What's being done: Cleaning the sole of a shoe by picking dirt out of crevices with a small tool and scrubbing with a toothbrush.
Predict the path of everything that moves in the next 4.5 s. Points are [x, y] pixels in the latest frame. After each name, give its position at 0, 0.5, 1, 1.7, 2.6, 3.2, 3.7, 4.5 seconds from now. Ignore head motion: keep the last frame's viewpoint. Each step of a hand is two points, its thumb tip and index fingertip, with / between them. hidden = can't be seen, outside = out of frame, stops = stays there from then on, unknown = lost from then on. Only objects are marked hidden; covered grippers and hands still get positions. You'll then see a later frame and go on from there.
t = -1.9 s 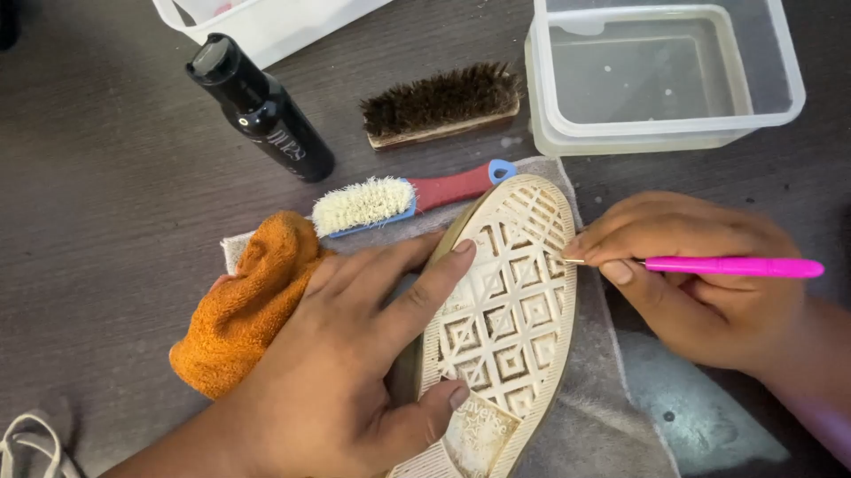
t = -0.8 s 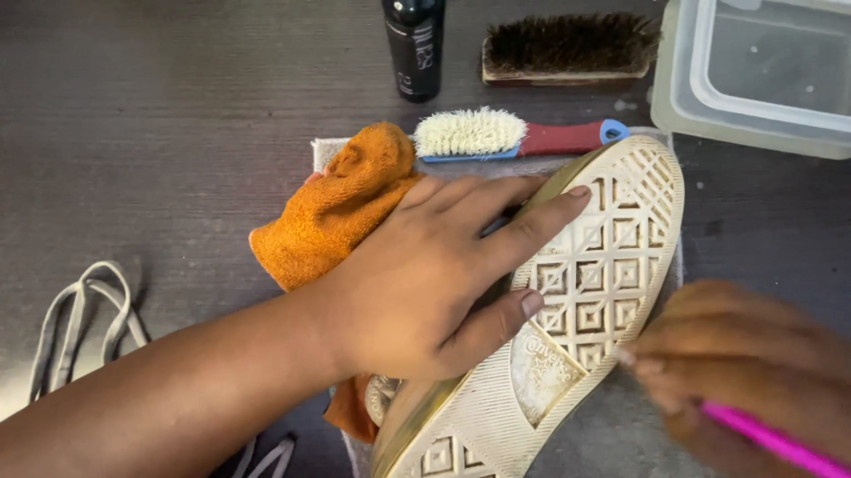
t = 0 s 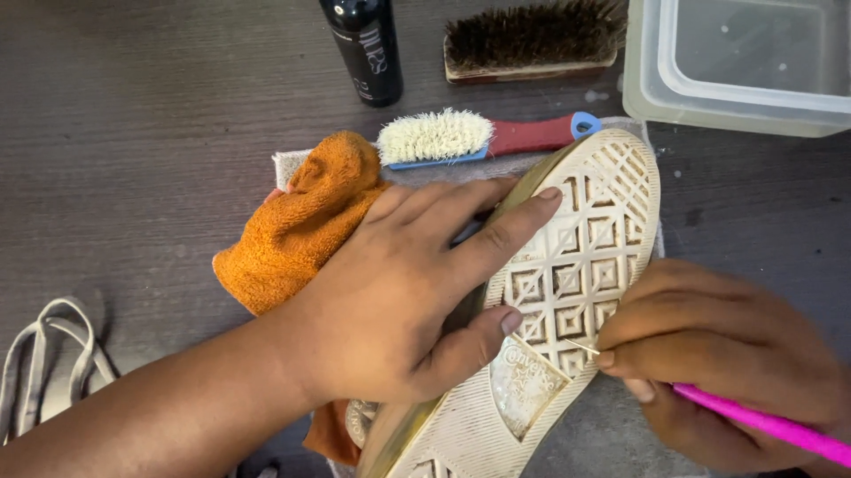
pink-handled metal pick: [711, 402] [717, 390] [723, 396] [705, 437] [724, 406] [717, 405] [716, 405] [708, 410]
right hand: [619, 379]/[609, 374] [629, 371]/[625, 369] [634, 372]/[634, 368] [617, 419]/[602, 403] [642, 365]/[629, 381] [635, 391]/[624, 386] [638, 383]/[621, 382] [614, 380]/[608, 386]

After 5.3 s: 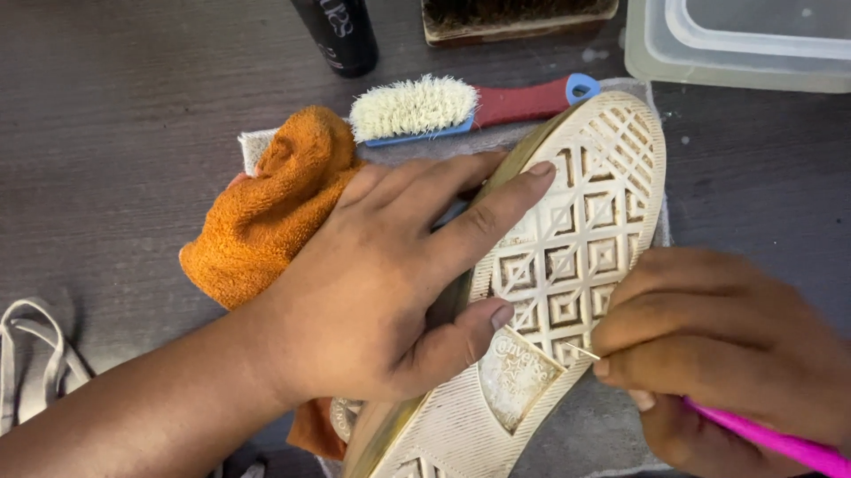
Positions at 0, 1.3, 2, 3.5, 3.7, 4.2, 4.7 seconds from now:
pink-handled metal pick: [711, 414] [713, 414] [713, 420] [664, 424] [657, 430] [656, 438] [656, 445]
right hand: [618, 370]/[610, 383] [616, 372]/[612, 394] [609, 380]/[608, 391] [600, 414]/[570, 380] [576, 415]/[549, 382] [570, 438]/[550, 392] [567, 412]/[557, 401]

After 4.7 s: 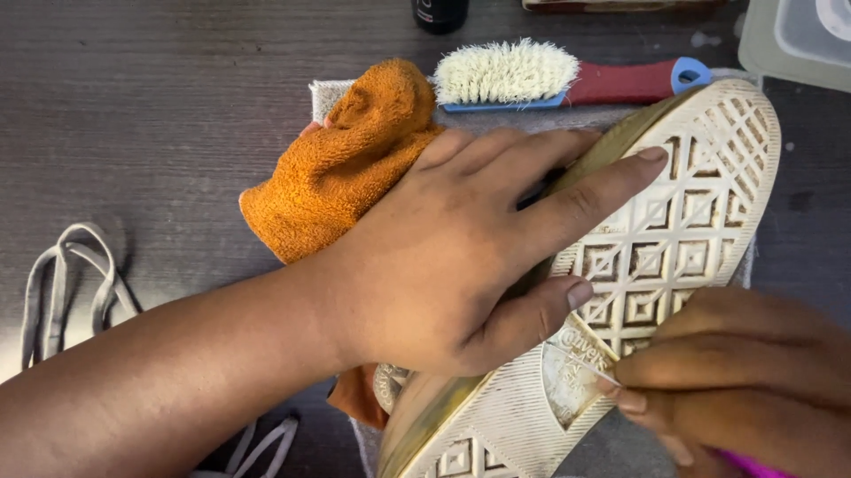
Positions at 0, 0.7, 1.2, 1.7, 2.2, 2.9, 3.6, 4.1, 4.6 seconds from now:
pink-handled metal pick: [739, 461] [750, 445] [747, 430] [739, 456] [747, 448] [751, 434] [747, 459] [723, 463] [711, 463]
right hand: [634, 413]/[624, 399] [655, 433]/[627, 402] [654, 433]/[614, 385] [630, 438]/[618, 417] [651, 448]/[620, 412] [660, 450]/[613, 375] [653, 463]/[633, 440] [639, 477]/[636, 457] [644, 475]/[647, 457]

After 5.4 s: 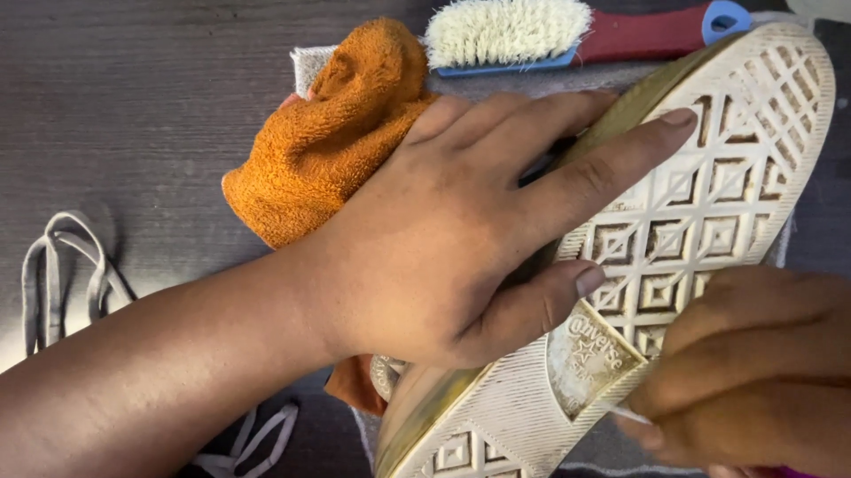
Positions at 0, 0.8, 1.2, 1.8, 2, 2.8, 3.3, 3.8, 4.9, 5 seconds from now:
pink-handled metal pick: [758, 471] [773, 449] [769, 439] [790, 444] [786, 454] [749, 462] [745, 453] [744, 461] [756, 463] [753, 459]
right hand: [689, 468]/[647, 446] [688, 457]/[634, 417] [696, 443]/[636, 403] [688, 454]/[642, 409] [668, 467]/[638, 446] [662, 476]/[648, 453] [646, 468]/[653, 451] [624, 461]/[649, 455] [680, 477]/[654, 459] [661, 477]/[645, 457]

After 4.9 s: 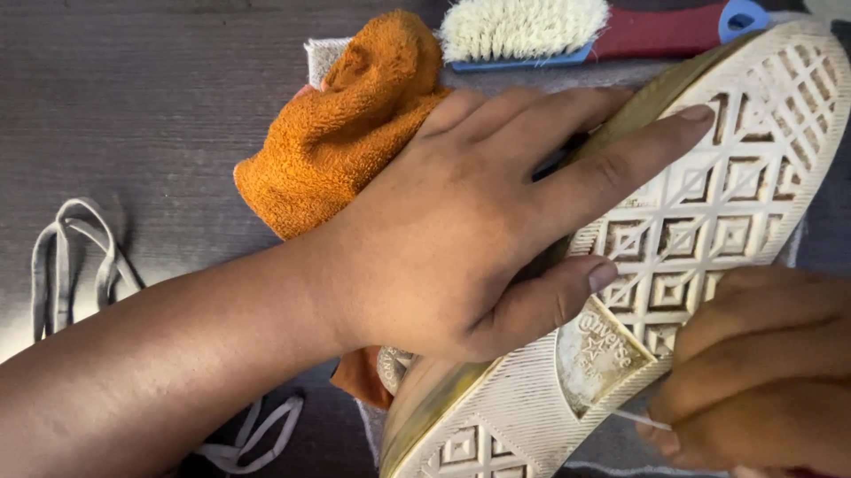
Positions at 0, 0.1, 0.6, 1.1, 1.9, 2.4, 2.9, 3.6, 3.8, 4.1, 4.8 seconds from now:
pink-handled metal pick: [769, 461] [766, 457] [768, 466] [790, 470] outside [794, 441] [799, 428] [790, 417] [806, 410] [797, 458] outside
right hand: [691, 474]/[664, 455] [672, 473]/[655, 453] [644, 466]/[660, 457] [677, 472]/[659, 445] [673, 471]/[665, 457] [688, 428]/[643, 408] [698, 443]/[634, 410] [688, 430]/[635, 360] [720, 380]/[651, 351] [695, 445]/[625, 393] [697, 449]/[628, 409]

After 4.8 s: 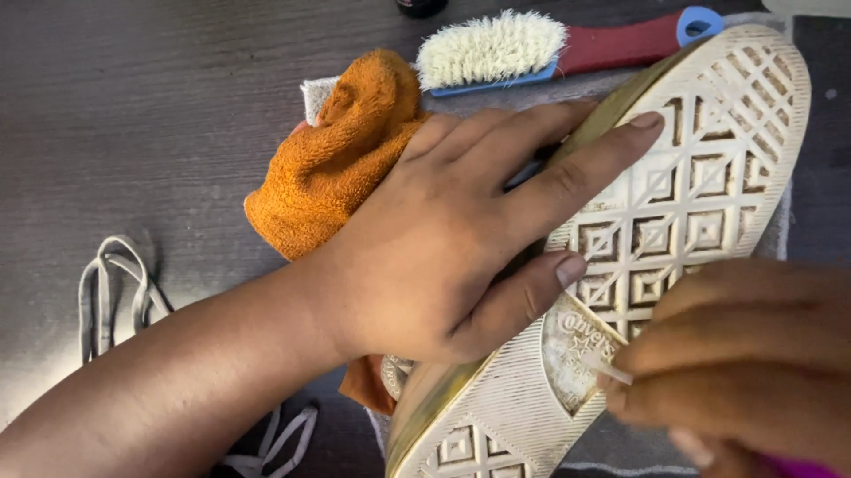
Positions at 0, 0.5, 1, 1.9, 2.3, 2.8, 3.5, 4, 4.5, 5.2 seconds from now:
pink-handled metal pick: [779, 465] [794, 464] [791, 442] [789, 468] [793, 468] [785, 472] [784, 471] [797, 457] [784, 474] [793, 468]
right hand: [670, 440]/[608, 406] [666, 435]/[620, 419] [667, 395]/[612, 386] [650, 435]/[617, 418] [674, 471]/[620, 416] [645, 453]/[608, 434] [650, 451]/[617, 439] [677, 432]/[626, 405] [636, 449]/[617, 433] [671, 459]/[617, 416]

